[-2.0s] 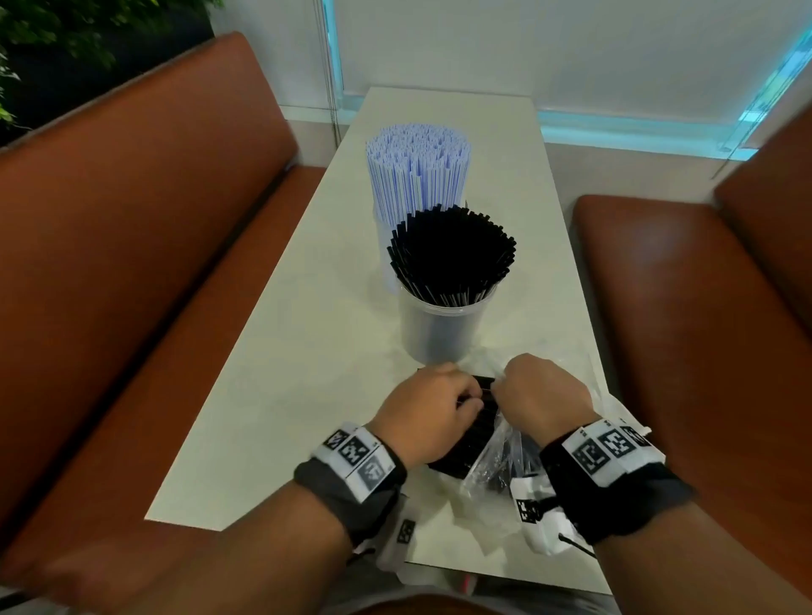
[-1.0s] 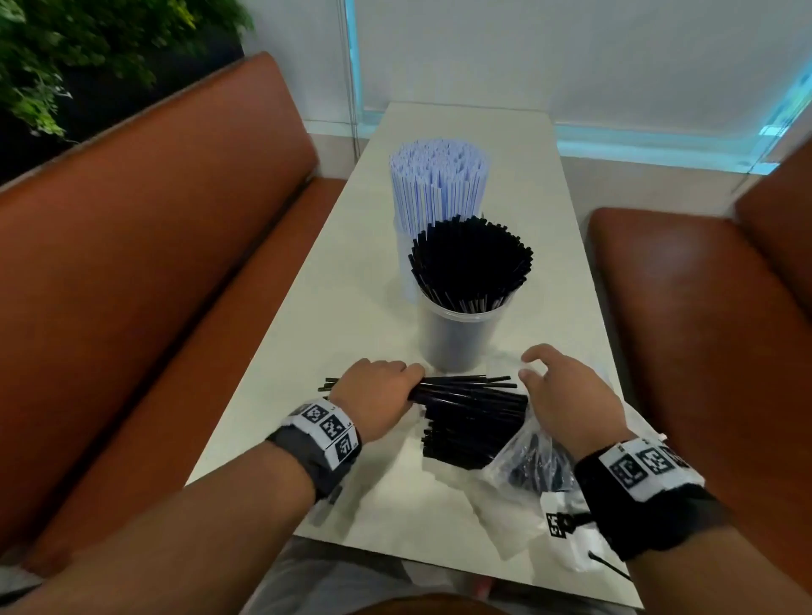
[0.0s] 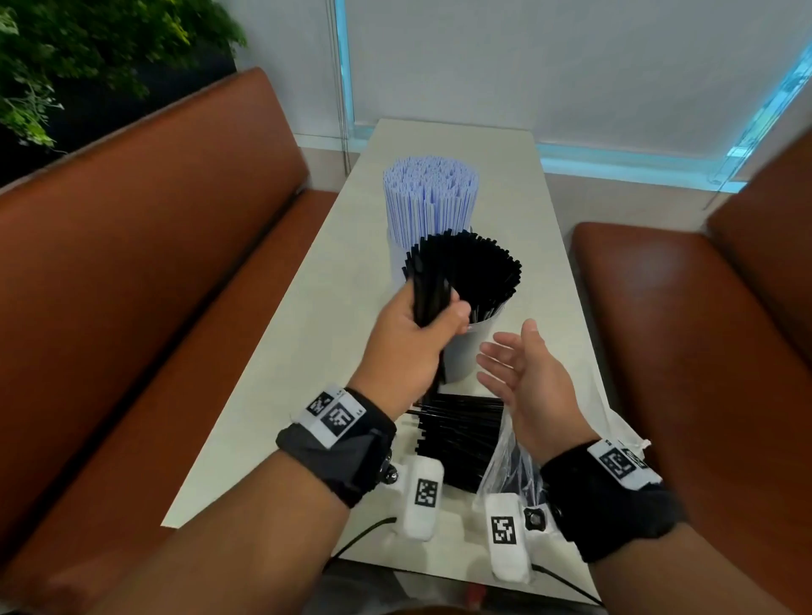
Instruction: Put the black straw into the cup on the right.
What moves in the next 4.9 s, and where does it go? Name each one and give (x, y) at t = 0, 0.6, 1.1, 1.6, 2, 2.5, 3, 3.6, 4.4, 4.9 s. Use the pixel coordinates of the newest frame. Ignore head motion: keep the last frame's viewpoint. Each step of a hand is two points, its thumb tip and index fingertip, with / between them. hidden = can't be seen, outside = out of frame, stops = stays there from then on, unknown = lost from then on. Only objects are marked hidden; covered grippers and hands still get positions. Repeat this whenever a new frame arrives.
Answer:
bunch of black straws: (431, 317) (425, 300) (433, 290) (417, 267) (404, 229) (431, 272) hidden hidden hidden hidden
left hand: (461, 306)/(458, 308) (442, 275)/(433, 276) (456, 265)/(453, 267) (433, 217)/(425, 227) (405, 176)/(400, 188) (467, 250)/(419, 199) (483, 304)/(472, 261) (472, 415)/(468, 413) (475, 411)/(480, 394) (378, 388)/(387, 380)
right hand: (529, 321)/(490, 339) (471, 331)/(455, 329) (439, 355)/(455, 365) (470, 335)/(472, 317) (468, 333)/(470, 330) (467, 331)/(471, 328) (471, 331)/(466, 327) (506, 391)/(514, 402) (514, 375)/(519, 391) (504, 358)/(516, 357)

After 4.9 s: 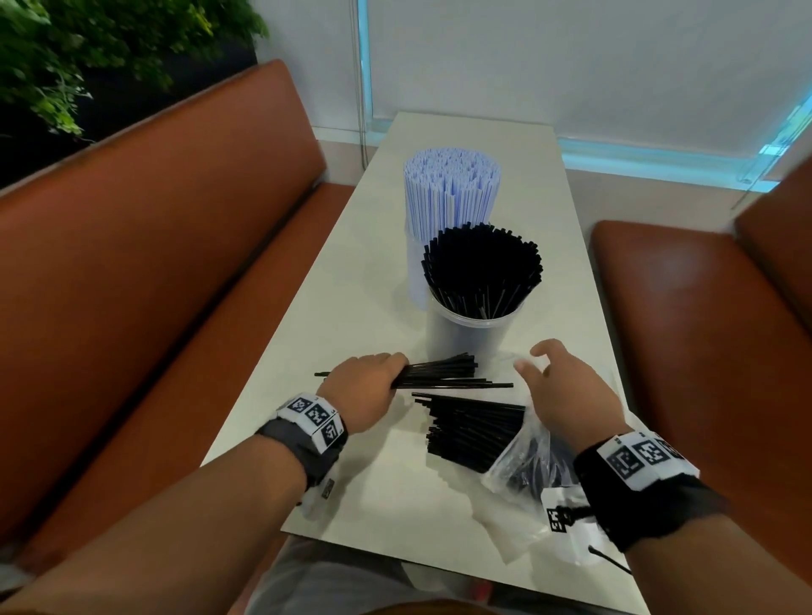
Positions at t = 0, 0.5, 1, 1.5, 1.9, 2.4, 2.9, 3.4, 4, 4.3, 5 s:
bunch of black straws: (401, 375) (443, 380) (443, 282) (443, 289) (440, 276) (422, 226) (447, 250) hidden hidden hidden hidden
left hand: (393, 380)/(402, 373) (489, 382)/(486, 361) (466, 239)/(449, 252) (462, 258)/(453, 263) (451, 225)/(444, 231) (415, 164)/(411, 173) (473, 213)/(461, 229) (496, 249)/(477, 215) (471, 286)/(468, 250) (483, 414)/(482, 401) (504, 410)/(508, 403)
right hand: (522, 354)/(533, 354) (515, 318)/(485, 335) (540, 314)/(486, 332) (449, 369)/(456, 352) (457, 368)/(467, 337) (492, 324)/(492, 324) (492, 323)/(493, 323) (491, 324)/(494, 324) (507, 324)/(511, 313) (511, 388)/(525, 403) (535, 379)/(537, 394)

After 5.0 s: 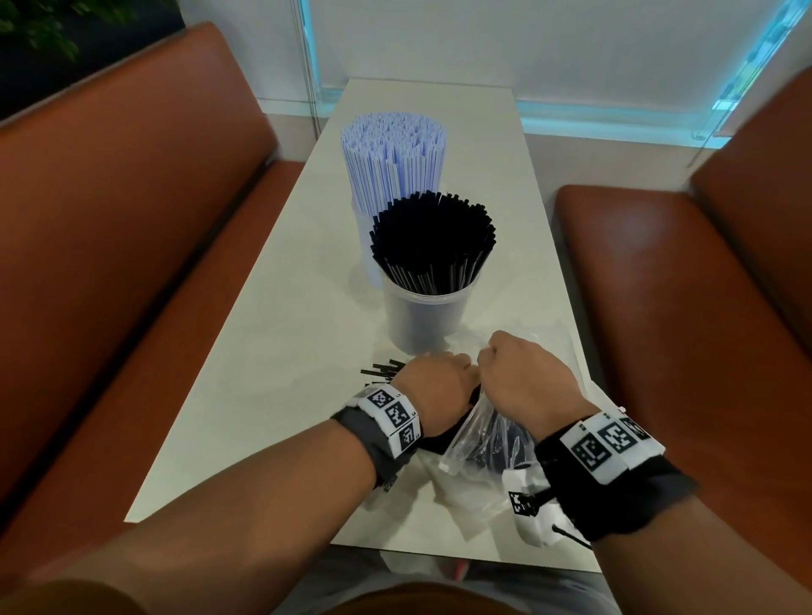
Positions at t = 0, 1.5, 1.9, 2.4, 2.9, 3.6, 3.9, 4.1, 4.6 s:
bunch of black straws: hidden (388, 364) (391, 285) (395, 267) (392, 279) (367, 200) (361, 182) (369, 196) (400, 207)
left hand: (464, 387)/(469, 379) (441, 365)/(458, 331) (420, 243)/(408, 235) (412, 232)/(400, 222) (415, 242)/(405, 258) (362, 138)/(346, 143) (355, 112)/(341, 126) (376, 142)/(363, 154) (429, 174)/(414, 176)
right hand: (493, 354)/(495, 369) (461, 300)/(433, 309) (506, 291)/(461, 308) (462, 302)/(442, 291) (411, 348)/(428, 355) (449, 294)/(447, 303) stops

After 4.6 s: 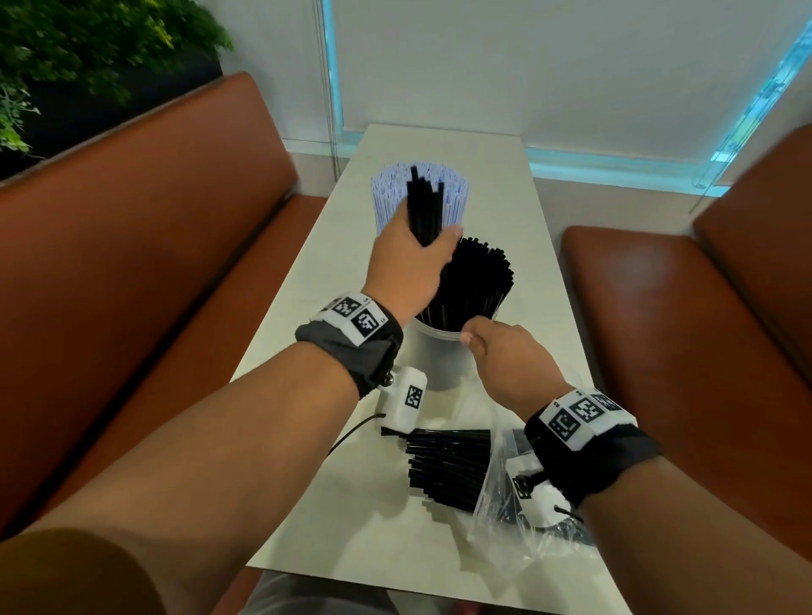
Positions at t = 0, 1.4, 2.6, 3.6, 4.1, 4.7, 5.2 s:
bunch of black straws: hidden hidden hidden (404, 415) (416, 408) (434, 301) (435, 301)
left hand: (456, 223)/(442, 224) (476, 300)/(478, 249) (447, 359)/(448, 359) (397, 421)/(415, 401) (428, 411)/(434, 403) (465, 259)/(451, 269) (460, 273)/(450, 283)
right hand: (466, 331)/(465, 339) (468, 333)/(465, 337) (469, 381)/(494, 364) (498, 395)/(498, 374) (493, 342)/(467, 360) (525, 338)/(477, 355) (441, 390)/(443, 373)

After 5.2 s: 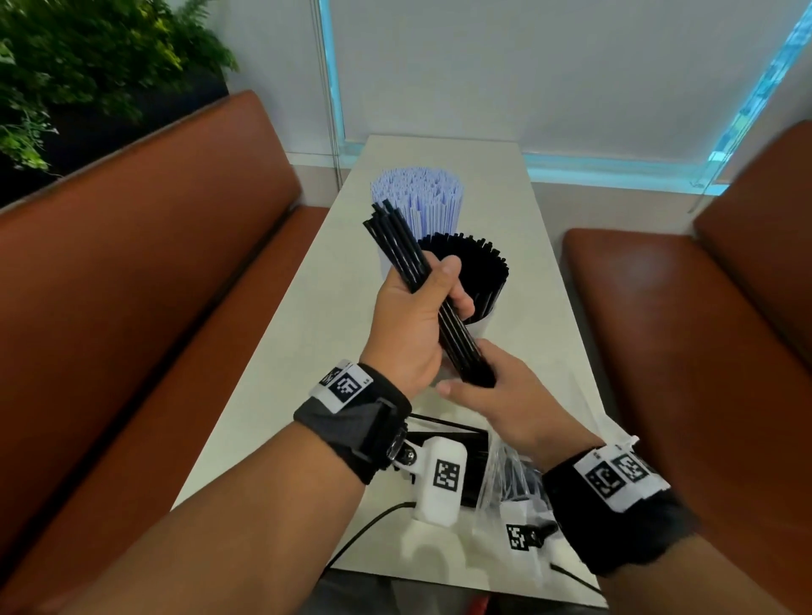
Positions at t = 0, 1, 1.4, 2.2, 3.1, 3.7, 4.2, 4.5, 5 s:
bunch of black straws: (431, 293) (400, 226) (424, 266) hidden hidden hidden hidden hidden hidden
bunch of black straws: hidden hidden hidden hidden hidden (377, 403) (413, 395) (421, 377) (428, 262)
clear plastic bag of black straws: (506, 482) (506, 482) (506, 482) (506, 482) (497, 477) (501, 457) stops
left hand: (454, 265)/(444, 275) (399, 164)/(397, 185) (459, 271)/(440, 264) (475, 294)/(468, 253) (484, 444)/(471, 432) (355, 406)/(375, 395) (420, 400)/(425, 390) (446, 379)/(450, 363) (452, 237)/(452, 231)
right hand: (440, 378)/(442, 364) (460, 327)/(463, 338) (461, 329)/(464, 341) (465, 327)/(464, 327) (494, 382)/(492, 386) (490, 375)/(488, 372) (492, 319)/(466, 332) (499, 310)/(472, 326) (489, 314)/(444, 348)

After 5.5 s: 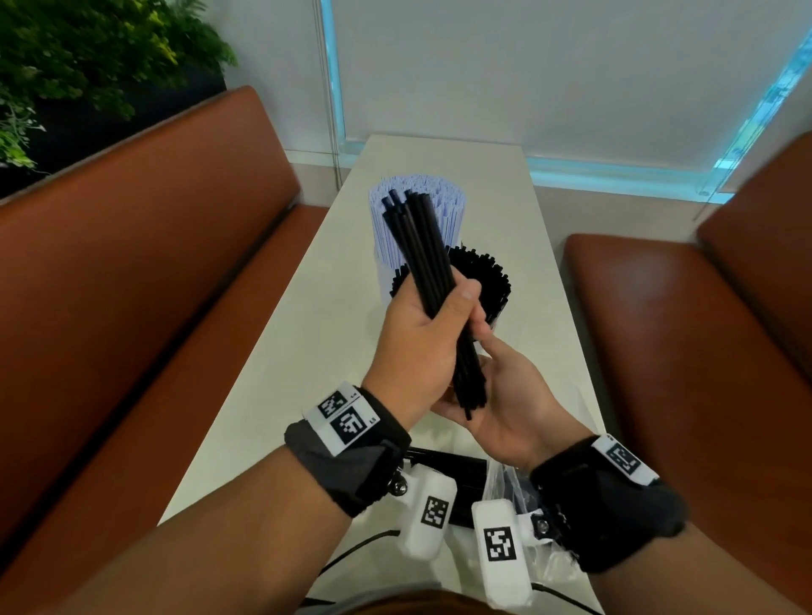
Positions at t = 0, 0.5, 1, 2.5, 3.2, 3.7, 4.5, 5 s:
bunch of black straws: (441, 301) (425, 314) (396, 255) hidden hidden hidden hidden hidden
bunch of black straws: hidden hidden hidden hidden hidden (401, 426) (409, 396) (447, 297)
clear plastic bag of black straws: (507, 489) (507, 489) (507, 489) (507, 489) (499, 514) (496, 495) stops
left hand: (464, 277)/(460, 294) (450, 295)/(452, 289) (401, 215)/(398, 217) (447, 315)/(442, 279) (472, 471)/(473, 470) (410, 434)/(420, 421) (452, 400)/(464, 374) (470, 262)/(463, 277)
right hand: (483, 326)/(433, 345) (433, 389)/(446, 399) (466, 349)/(465, 351) (468, 352)/(476, 341) (504, 404)/(505, 418) (503, 394)/(501, 398) (483, 338)/(448, 357) (508, 329)/(454, 341)

